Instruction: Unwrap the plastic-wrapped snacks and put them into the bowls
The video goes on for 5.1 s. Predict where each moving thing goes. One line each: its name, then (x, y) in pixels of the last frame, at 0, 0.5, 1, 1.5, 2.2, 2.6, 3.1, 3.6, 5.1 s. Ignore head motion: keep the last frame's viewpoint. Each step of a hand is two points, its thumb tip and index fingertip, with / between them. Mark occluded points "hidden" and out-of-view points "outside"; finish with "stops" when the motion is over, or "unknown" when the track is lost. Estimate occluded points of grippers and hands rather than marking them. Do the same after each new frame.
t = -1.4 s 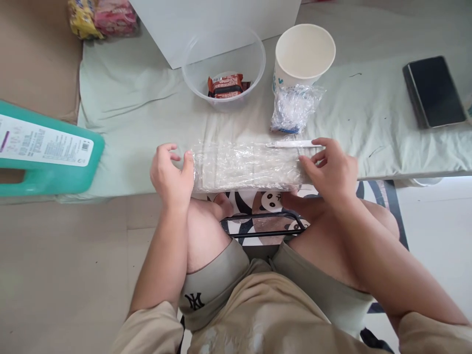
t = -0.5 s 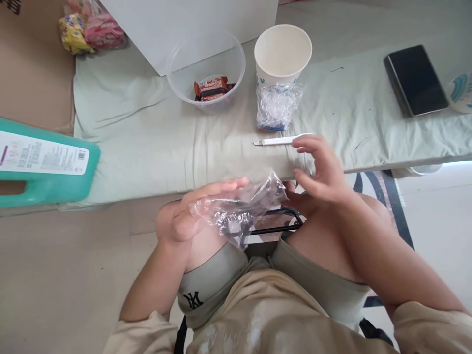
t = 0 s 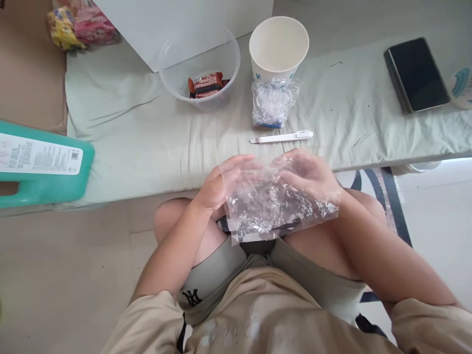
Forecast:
clear plastic wrap sheet: (274, 202) (273, 190) (262, 171) (263, 166) (263, 169) (255, 181) (271, 179) (258, 179) (256, 165)
left hand: (242, 170)/(253, 160) (239, 156)/(247, 162) (240, 159)/(237, 136) (248, 156)/(247, 148) (232, 153)/(237, 164) (247, 177)/(248, 151) (265, 182)/(264, 166) (250, 181)/(251, 180) (234, 168)/(246, 162)
right hand: (276, 176)/(277, 167) (290, 151)/(294, 161) (282, 157)/(287, 133) (277, 161)/(281, 160) (295, 152)/(284, 167) (282, 172)/(277, 151) (279, 167)/(279, 175) (264, 180)/(260, 179) (268, 160)/(270, 158)

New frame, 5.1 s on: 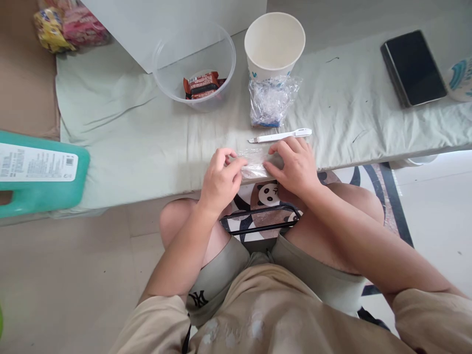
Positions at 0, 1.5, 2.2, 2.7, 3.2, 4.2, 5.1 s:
clear plastic wrap sheet: (255, 165) (256, 173) (235, 123) (274, 49) (269, 60) (269, 53) (269, 53)
clear plastic wrap sheet: (272, 100) (272, 100) (272, 100) (272, 100) (272, 100) (265, 107) (242, 122)
blue and brown snack packet bundle: (268, 109) (268, 109) (268, 109) (268, 109) (268, 109) (265, 106) (236, 122)
left hand: (234, 169)/(245, 163) (250, 173)/(251, 170) (233, 130)/(220, 139) (250, 57)/(266, 53) (296, 52)/(287, 47) (259, 113)/(250, 106) (234, 117)/(229, 109)
right hand: (267, 160)/(269, 157) (271, 171)/(269, 171) (294, 120)/(294, 123) (337, 68)/(338, 70) (330, 49)/(327, 69) (263, 118)/(274, 98) (271, 135)/(270, 124)

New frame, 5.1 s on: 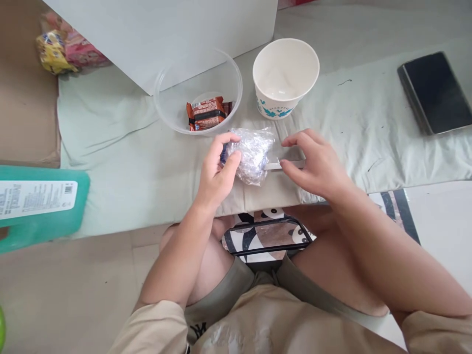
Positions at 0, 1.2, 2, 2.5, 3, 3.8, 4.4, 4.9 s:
clear plastic wrap sheet: (251, 154) (248, 151) (254, 158) (255, 161) (241, 165) (261, 165) (254, 164) (255, 165)
blue and brown snack packet bundle: (244, 154) (243, 150) (251, 159) (257, 162) (263, 169) (256, 167) stops
white utility knife: (284, 164) (276, 160) (312, 136) (323, 139) stops
left hand: (243, 151)/(237, 141) (254, 166)/(234, 137) (258, 171)/(238, 147) (236, 155)/(230, 156) (221, 150)/(213, 145) (220, 165)/(204, 142) (190, 145)/(190, 143) (228, 181)/(231, 169)
right hand: (281, 164)/(280, 153) (279, 166)/(283, 181) (313, 141)/(310, 135) (268, 181)/(263, 149) (265, 180)/(261, 169) (324, 150)/(320, 129) (317, 130)/(311, 124) (300, 171)/(285, 161)

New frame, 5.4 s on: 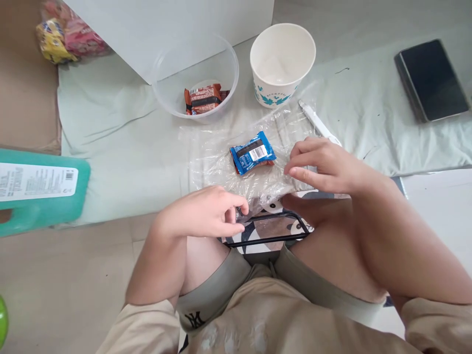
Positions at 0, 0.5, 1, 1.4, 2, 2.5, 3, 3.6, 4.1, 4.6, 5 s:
clear plastic wrap sheet: (252, 162) (252, 168) (246, 173) (253, 167) (256, 165) (255, 168) (260, 148) (281, 149) (268, 147) (270, 156) (268, 158)
blue and brown snack packet bundle: (252, 154) (252, 159) (267, 153) (195, 73) stops
left hand: (237, 228)/(244, 224) (222, 158)/(234, 137) (220, 166)/(235, 138) (221, 165)/(236, 139) (217, 164)/(240, 142) (211, 159)/(226, 155) (245, 208)/(252, 195) (232, 189)/(235, 199) (214, 159)/(210, 166) (213, 153)/(207, 155) (210, 154)/(207, 148)
right hand: (288, 171)/(289, 175) (257, 168)/(241, 144) (264, 165)/(255, 143) (205, 96)/(194, 62) (318, 181)/(305, 158) (303, 190)/(308, 193) (310, 190)/(311, 169) (337, 172)/(370, 147) (337, 156)/(346, 157) (327, 151)/(334, 141) (333, 139)/(336, 135)

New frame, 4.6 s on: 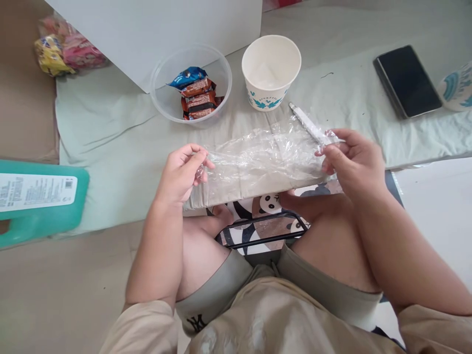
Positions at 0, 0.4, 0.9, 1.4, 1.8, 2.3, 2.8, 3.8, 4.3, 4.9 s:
clear plastic wrap sheet: (265, 155) (264, 157) (257, 159) (253, 161) (254, 158) (262, 154) (255, 153) (285, 182) (278, 167) (299, 154)
left hand: (211, 155)/(205, 158) (208, 157)/(205, 150) (201, 149)/(202, 141) (202, 151)/(201, 141) (227, 168)/(239, 150) (225, 169)/(232, 165) (224, 184)/(230, 174) (262, 188)/(267, 186) (251, 195)/(253, 190) (267, 188)/(262, 177)
right hand: (318, 149)/(324, 139) (323, 137)/(325, 133) (314, 137)/(320, 118) (302, 148)/(291, 144) (277, 163)/(266, 147) (248, 204)/(237, 181) (237, 199)/(226, 192) (295, 204)/(295, 187) (296, 192)/(286, 196) (315, 181)/(304, 179)

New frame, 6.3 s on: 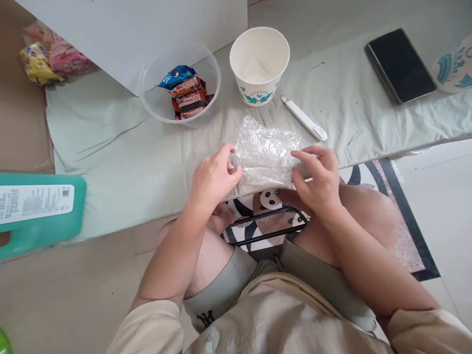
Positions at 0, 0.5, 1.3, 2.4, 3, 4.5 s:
clear plastic wrap sheet: (267, 155) (268, 154) (270, 166) (265, 169) (298, 177) (227, 128)
left hand: (234, 168)/(235, 155) (257, 170)/(270, 160) (252, 187)/(261, 180) (234, 167)/(239, 154) (238, 145)/(243, 157) (230, 139)/(223, 140)
right hand: (296, 167)/(289, 156) (277, 176)/(274, 164) (291, 178)/(287, 179) (289, 170)/(291, 158) (286, 181)/(283, 183) (232, 131)/(238, 106)

